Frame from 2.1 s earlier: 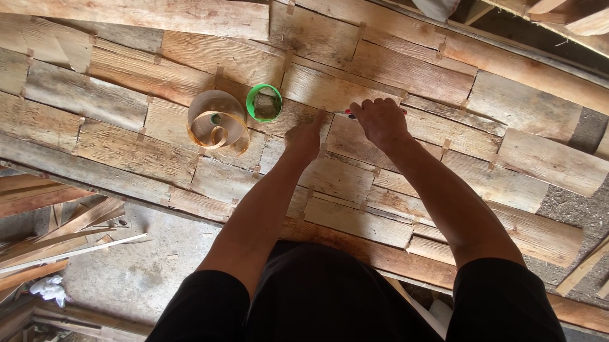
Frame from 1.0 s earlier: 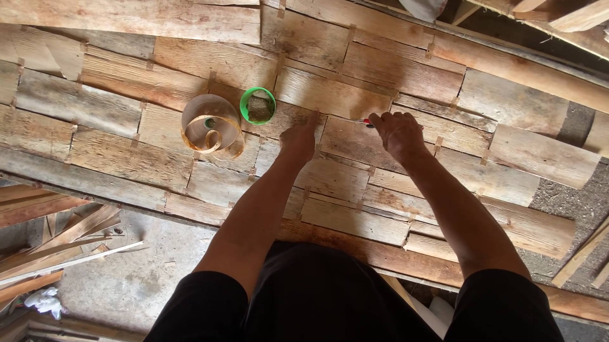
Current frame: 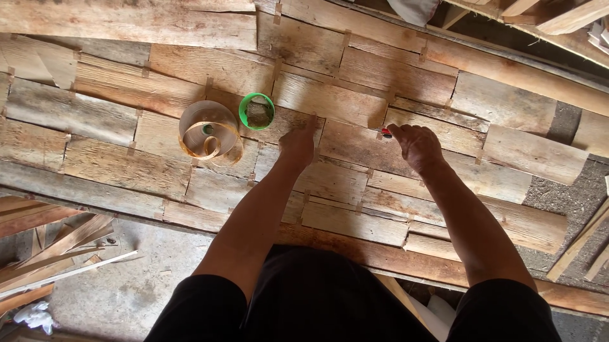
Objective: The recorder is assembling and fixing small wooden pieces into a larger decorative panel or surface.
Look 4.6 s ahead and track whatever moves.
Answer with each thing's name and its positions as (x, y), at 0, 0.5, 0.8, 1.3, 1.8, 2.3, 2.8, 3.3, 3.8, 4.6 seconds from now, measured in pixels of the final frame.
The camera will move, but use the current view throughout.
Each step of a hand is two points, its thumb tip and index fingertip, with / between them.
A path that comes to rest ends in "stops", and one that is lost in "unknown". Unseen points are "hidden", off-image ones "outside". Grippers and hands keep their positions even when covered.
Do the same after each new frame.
red utility knife: (386, 132) (397, 134) (406, 134) (391, 151) (386, 152) (384, 152) (386, 159) (385, 164) (368, 186) (368, 186)
right hand: (404, 142)/(391, 129) (413, 141)/(401, 135) (413, 140)/(407, 131) (385, 161)/(394, 140) (381, 160)/(391, 141) (375, 163)/(389, 142) (377, 158)/(380, 150) (380, 160)/(387, 144) (378, 160)/(379, 157) (383, 125)/(385, 123)

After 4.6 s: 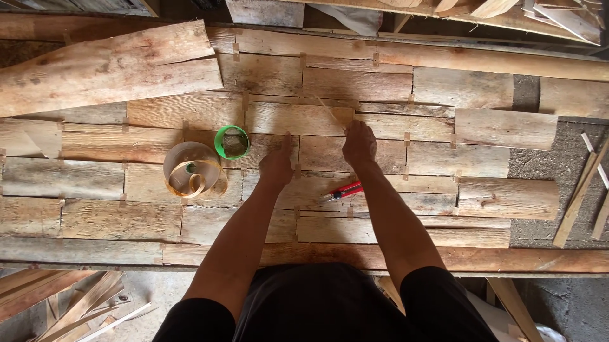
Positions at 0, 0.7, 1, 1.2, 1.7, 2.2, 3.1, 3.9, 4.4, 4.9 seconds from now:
thin wood veneer sliver: (331, 113) (435, 148) stops
short brown paper tape strip: hidden hidden hidden hidden (288, 169) (254, 167) (240, 149) (239, 152) (231, 152) (232, 153)
left hand: (288, 170)/(284, 131) (286, 171)/(283, 132) (285, 168)/(285, 133) (283, 169)/(285, 132) (283, 167)/(281, 153) (249, 166)/(247, 164) (243, 145)/(227, 145) (234, 153)/(225, 141) (231, 152)/(216, 138) (231, 152)/(218, 142)
right hand: (347, 132)/(349, 130) (387, 161)/(383, 133) (356, 167)/(348, 138) (351, 175)/(342, 153) (299, 173)/(296, 164) (258, 164)/(261, 163) (242, 151)/(251, 139) (246, 150)/(255, 139) (253, 175)/(233, 151) (251, 174)/(237, 148)

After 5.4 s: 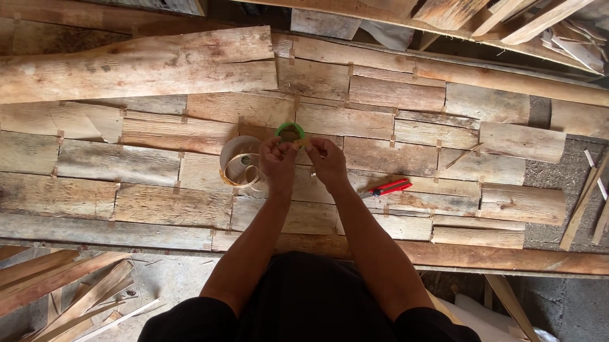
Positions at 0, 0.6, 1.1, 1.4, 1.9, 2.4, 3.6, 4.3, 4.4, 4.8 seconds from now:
short brown paper tape strip: (298, 143) (351, 149) (348, 134) (350, 132) (349, 129) (349, 130) (347, 132) (342, 129) stops
left hand: (295, 145)/(280, 137) (328, 175)/(323, 162) (339, 163)/(339, 135) (340, 163)/(345, 137) (341, 162)/(347, 133) (341, 161)/(347, 133) (337, 160)/(343, 134) (315, 213)/(316, 202) (295, 215)/(296, 206) (236, 208)/(234, 202)
right hand: (307, 147)/(314, 139) (348, 147)/(352, 146) (348, 136)/(350, 134) (349, 134)/(352, 134) (348, 129)/(356, 126) (347, 128)/(357, 127) (347, 132)/(359, 127) (335, 167)/(335, 143) (323, 177)/(317, 160) (326, 190)/(319, 172)

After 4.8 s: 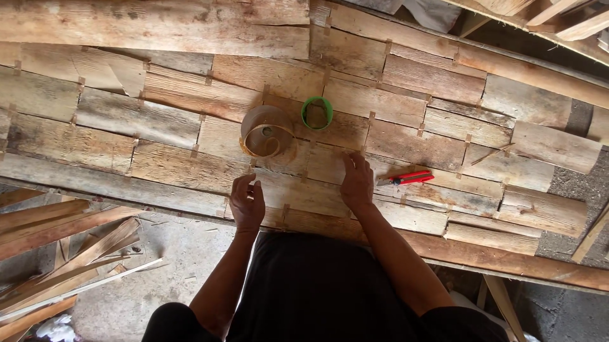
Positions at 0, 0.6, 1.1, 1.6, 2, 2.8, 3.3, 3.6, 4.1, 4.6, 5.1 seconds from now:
short brown paper tape strip: hidden hidden (314, 125) (322, 111) (322, 113) (330, 114) (327, 113) (329, 114) (321, 117) (319, 116) (325, 119)
left hand: (258, 182)/(256, 175) (277, 169)/(275, 162) (311, 126)/(311, 125) (320, 111)/(318, 109) (319, 111)/(300, 100) (311, 106)/(295, 104) (321, 111)/(305, 96) (322, 112)/(307, 94) (320, 116)/(314, 99) (318, 113)/(313, 105) (317, 116)/(303, 103)
right hand: (351, 174)/(346, 155) (329, 167)/(331, 155) (319, 127)/(315, 124) (326, 112)/(329, 110) (329, 112)/(341, 104) (339, 113)/(350, 109) (337, 114)/(349, 107) (337, 116)/(347, 105) (336, 145)/(325, 114) (330, 137)/(327, 108) (334, 121)/(340, 116)

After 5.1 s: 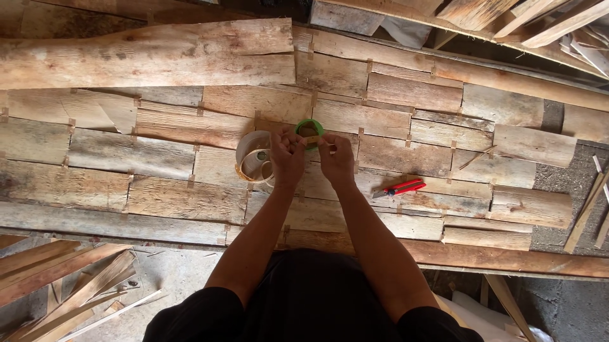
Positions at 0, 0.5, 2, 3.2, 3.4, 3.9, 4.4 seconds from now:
green cup with sponge: (309, 133) (312, 132) (330, 131) (411, 146) (412, 148) (397, 142) (397, 142)
short brown paper tape strip: (312, 141) (335, 134) (381, 181) (438, 215) (440, 220) (427, 225) (406, 238)
left hand: (304, 139)/(290, 128) (325, 151)/(301, 111) (331, 144)/(326, 106) (409, 163)/(415, 123) (410, 164)/(418, 127) (333, 175)/(311, 158) (319, 200)/(316, 194)
right hand: (321, 141)/(326, 136) (340, 133)/(341, 136) (381, 180)/(383, 180) (439, 215)/(438, 214) (443, 221)/(442, 220) (433, 227)/(432, 225) (412, 239)/(412, 238)

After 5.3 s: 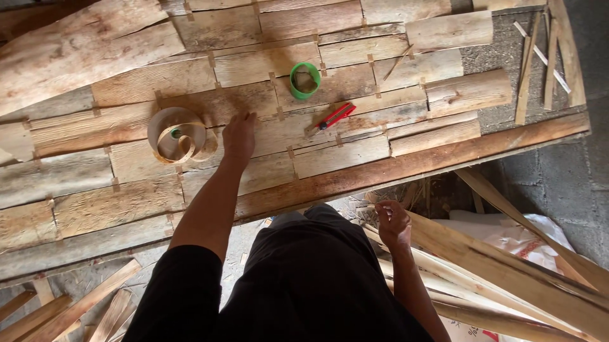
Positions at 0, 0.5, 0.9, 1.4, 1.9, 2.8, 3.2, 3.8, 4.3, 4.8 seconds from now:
short brown paper tape strip: (371, 201) (378, 192) (407, 129) (390, 24) outside outside outside outside outside outside
left hand: (248, 127)/(253, 115) (253, 124)/(254, 120) (294, 136)/(286, 121) (335, 134)/(305, 116) stops
right hand: (378, 206)/(380, 205) (387, 187)/(387, 187) (416, 129)/(412, 128) (392, 24)/(391, 23) outside outside outside outside outside outside

